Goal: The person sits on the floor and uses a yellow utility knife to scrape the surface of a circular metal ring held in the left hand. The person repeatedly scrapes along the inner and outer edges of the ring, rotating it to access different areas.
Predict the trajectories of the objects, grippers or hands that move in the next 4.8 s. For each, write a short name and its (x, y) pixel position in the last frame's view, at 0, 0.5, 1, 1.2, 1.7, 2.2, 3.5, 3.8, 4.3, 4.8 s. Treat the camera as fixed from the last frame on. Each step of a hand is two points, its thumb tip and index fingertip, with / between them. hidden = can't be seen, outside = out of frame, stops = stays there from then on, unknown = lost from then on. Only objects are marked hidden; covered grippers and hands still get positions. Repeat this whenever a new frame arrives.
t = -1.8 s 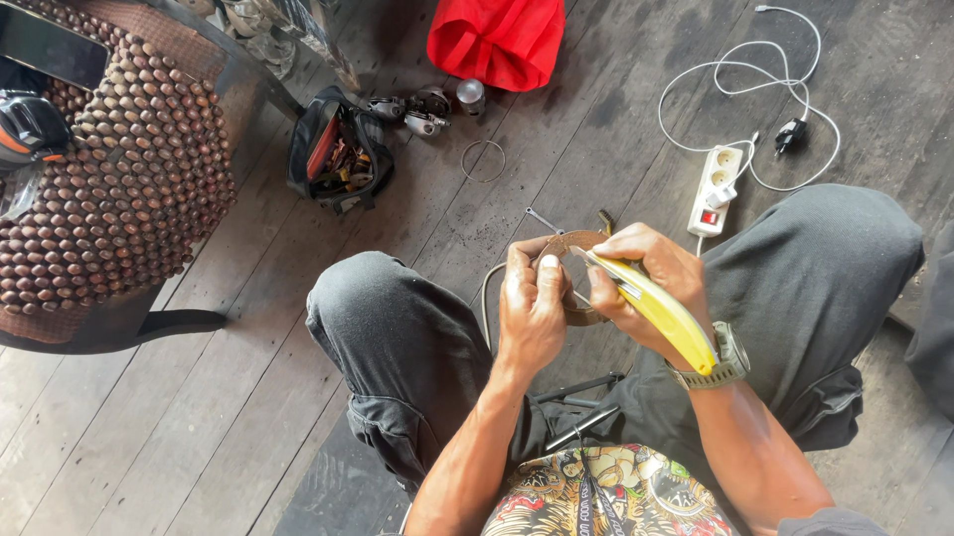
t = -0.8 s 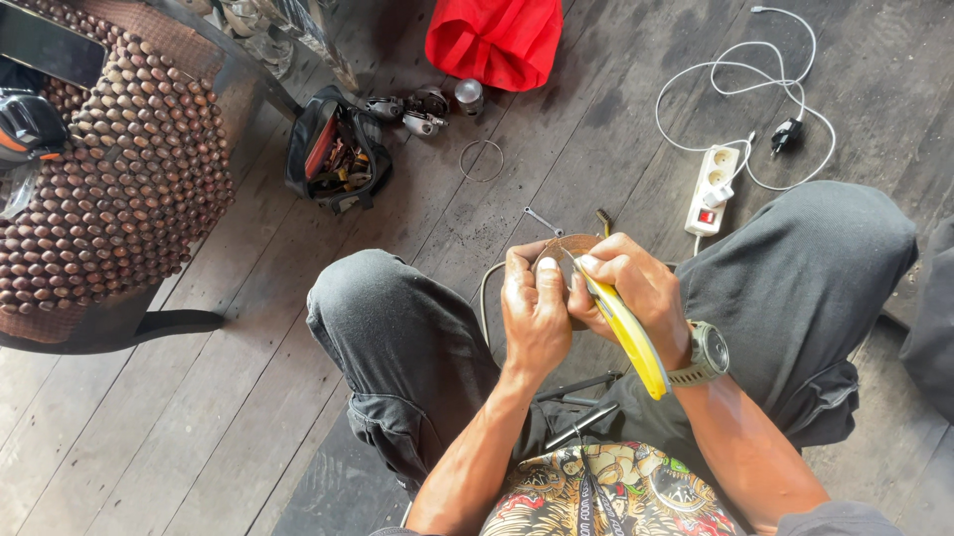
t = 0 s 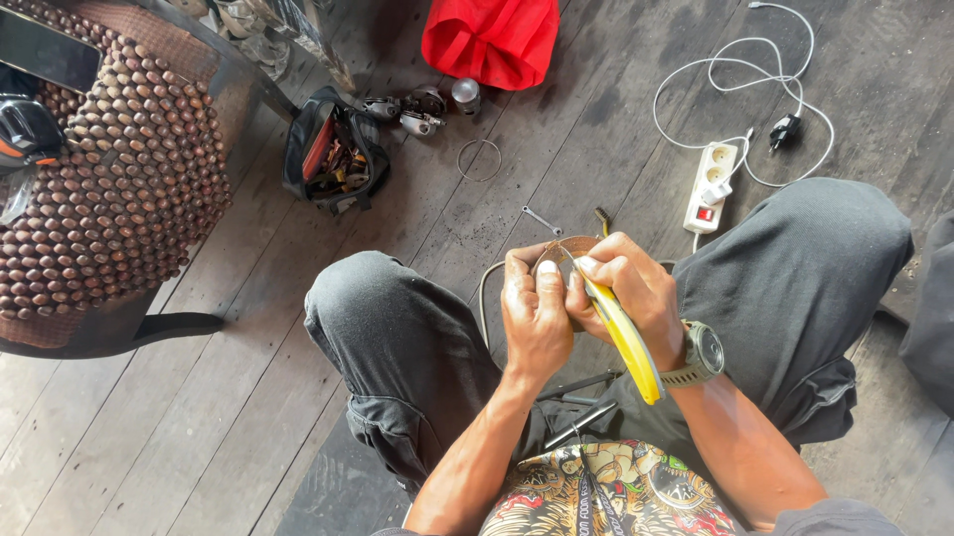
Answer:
yellow utility knife: (622, 331) (638, 328) (650, 323) (647, 325) (696, 290) (668, 272) (719, 292) (689, 285) (655, 313) (632, 325)
left hand: (543, 267)/(550, 248) (545, 264)/(553, 248) (547, 268)/(558, 252) (548, 269)/(560, 253) (554, 269)/(566, 252) (556, 248)/(567, 246) (551, 256)/(567, 245) (548, 259)/(558, 247) (543, 261)/(560, 251) (538, 266)/(555, 258)
right hand: (575, 272)/(589, 281) (582, 267)/(595, 279) (587, 270)/(598, 276) (586, 269)/(596, 277) (632, 241)/(639, 236) (596, 235)/(608, 211) (674, 235)/(658, 200) (616, 261)/(620, 249) (587, 269)/(597, 259) (579, 275)/(586, 272)

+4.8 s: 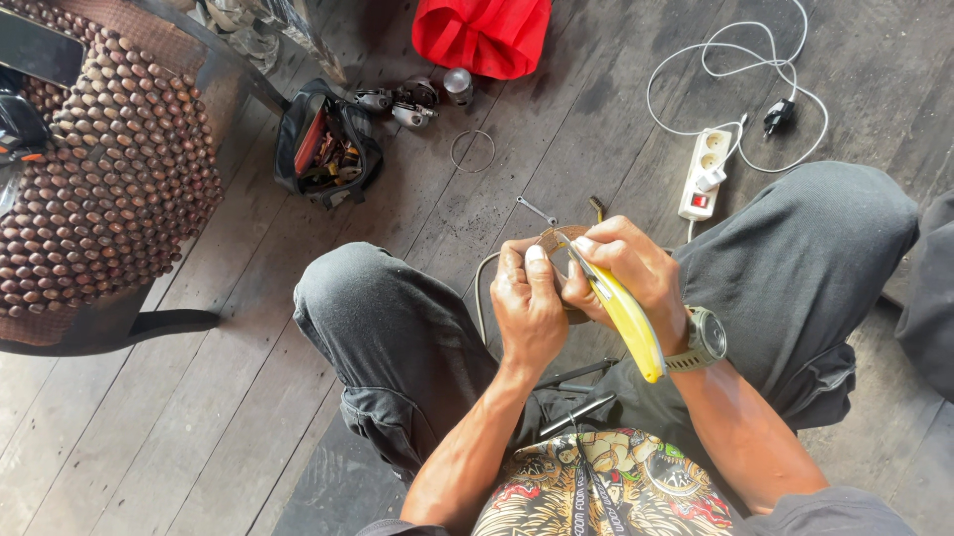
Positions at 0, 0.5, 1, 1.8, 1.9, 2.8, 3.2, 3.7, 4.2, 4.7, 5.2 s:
yellow utility knife: (623, 308) (627, 308) (630, 308) (637, 315) (636, 315) (637, 318) (639, 324) (643, 322) stops

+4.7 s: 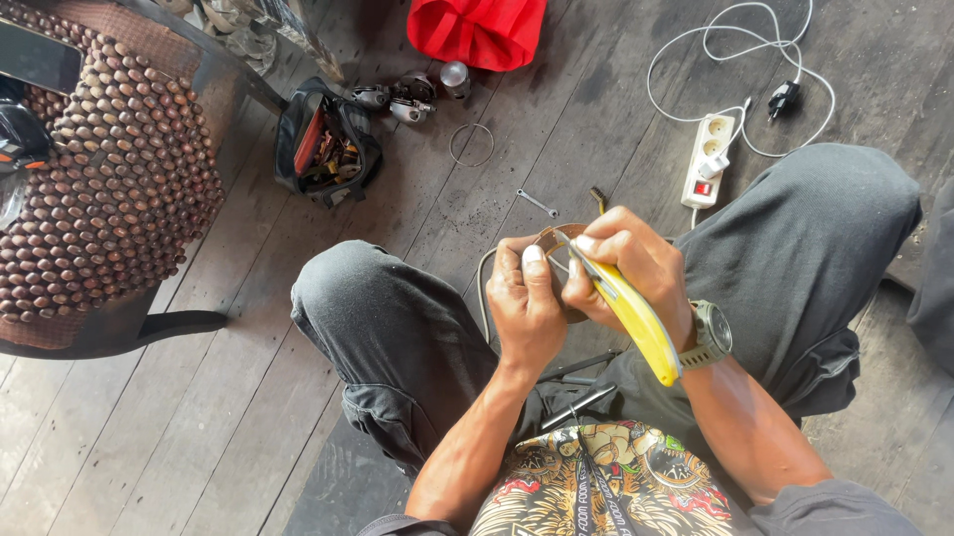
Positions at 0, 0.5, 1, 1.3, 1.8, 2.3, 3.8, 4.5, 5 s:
yellow utility knife: (632, 310) (635, 309) (705, 267) (699, 245) (688, 236) (693, 234) (699, 282) (663, 288) (668, 283)
left hand: (523, 252)/(543, 245) (524, 253)/(547, 249) (533, 255)/(560, 246) (531, 253)/(559, 243) (529, 242)/(548, 230) (501, 224)/(533, 208) (545, 243)/(556, 208) (539, 242)/(563, 230) (540, 244)/(563, 231)
right hand: (568, 255)/(582, 256) (571, 255)/(582, 256) (660, 215)/(678, 196) (649, 193)/(665, 160) (606, 213)/(622, 177) (611, 214)/(623, 181) (616, 237)/(619, 219) (579, 246)/(584, 240) (581, 245)/(587, 238)

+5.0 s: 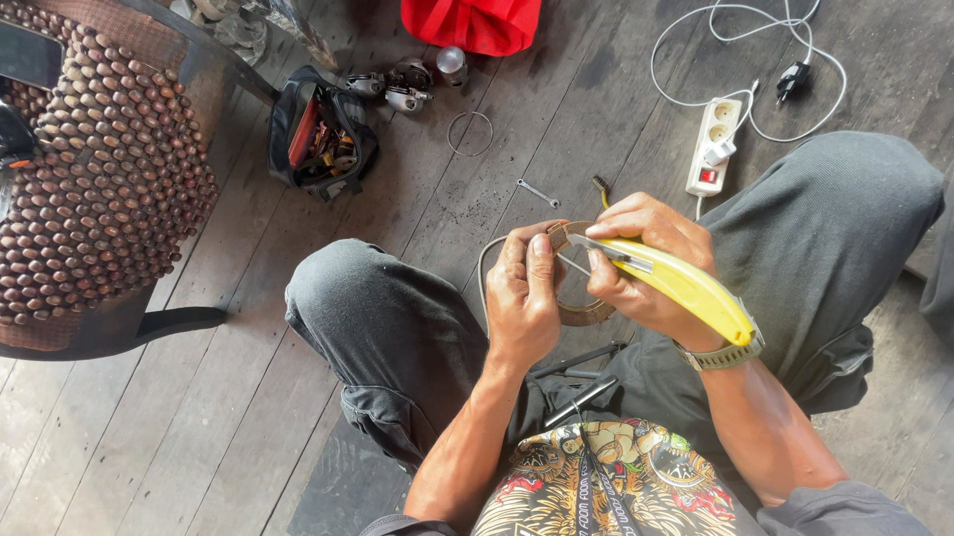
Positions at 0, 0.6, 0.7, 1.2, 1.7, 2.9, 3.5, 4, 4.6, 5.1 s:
yellow utility knife: (675, 281) (673, 274) (679, 278) (679, 270) (667, 278) (651, 296) (723, 251) (710, 228) (724, 223) (741, 220)
brown grooved metal ring: (580, 272) (580, 273) (579, 274) (580, 273) (572, 272) (578, 274) (592, 278) (571, 256) (581, 248) (591, 235)
left hand: (541, 240)/(565, 225) (543, 241)/(565, 226) (542, 241)/(566, 226) (540, 240)/(563, 225) (535, 239)/(559, 224) (535, 243)/(558, 225) (525, 253)/(555, 225) (530, 236)/(528, 222) (470, 226)/(490, 197) (498, 228)/(528, 206)
right hand: (583, 241)/(590, 233) (579, 232)/(588, 225) (582, 241)/(588, 235) (583, 234)/(588, 229) (576, 237)/(580, 229) (575, 239)/(578, 238) (657, 196)/(654, 180) (612, 214)/(624, 177) (628, 202)/(644, 171) (643, 190)/(663, 161)

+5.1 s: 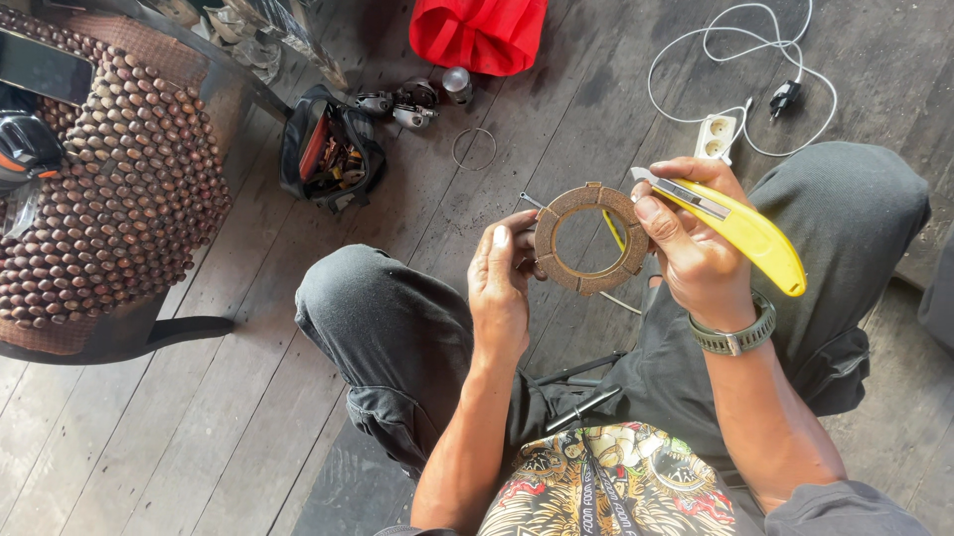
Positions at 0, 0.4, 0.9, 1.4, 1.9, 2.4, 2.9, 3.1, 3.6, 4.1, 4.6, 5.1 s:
yellow utility knife: (732, 223) (707, 228) (693, 244) (723, 244) (716, 277) (638, 304) (624, 307) (623, 310) (616, 312) (628, 313) (619, 309) (625, 317)
brown grooved metal ring: (590, 238) (588, 282) (605, 284) (611, 282) (594, 268) (575, 260) (572, 261) (573, 263) (571, 267) stops
left hand: (502, 232)/(530, 212) (533, 240)/(572, 225) (554, 240)/(619, 243) (549, 236)/(627, 224) (529, 244)/(595, 211) (518, 241)/(579, 205) (512, 245)/(580, 207) (514, 250)/(580, 209) (520, 250)/(573, 214) stops
right hand: (639, 196)/(658, 169) (612, 218)/(624, 188) (611, 207)/(618, 194) (672, 194)/(667, 165) (652, 222)/(668, 207) (581, 253)/(589, 249) (570, 259)/(578, 249) (569, 258)/(576, 251) (566, 257)/(574, 256) (569, 258)/(581, 255) (565, 255)/(577, 251) (571, 261)/(582, 260)

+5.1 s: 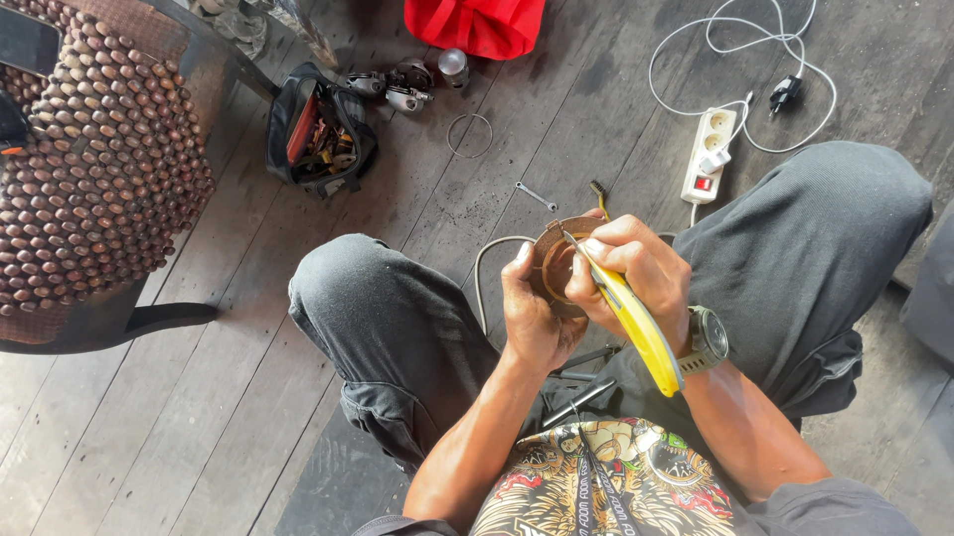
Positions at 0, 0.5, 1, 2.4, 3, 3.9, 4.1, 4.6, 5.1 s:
yellow utility knife: (632, 317) (630, 315) (630, 308) (635, 310) (641, 308) (636, 303) (638, 301) (648, 308) (646, 302)
left hand: (524, 248)/(583, 210) (524, 253)/(583, 210) (530, 254)/(587, 215) (532, 256)/(586, 214) (528, 248)/(585, 221) (529, 247)/(585, 224) (528, 246)/(584, 224) (526, 243)/(580, 225) (526, 242)/(577, 229)
right hand: (578, 258)/(590, 258) (573, 256)/(586, 258) (578, 246)/(592, 255) (577, 250)/(596, 259) (583, 245)/(597, 260) stops

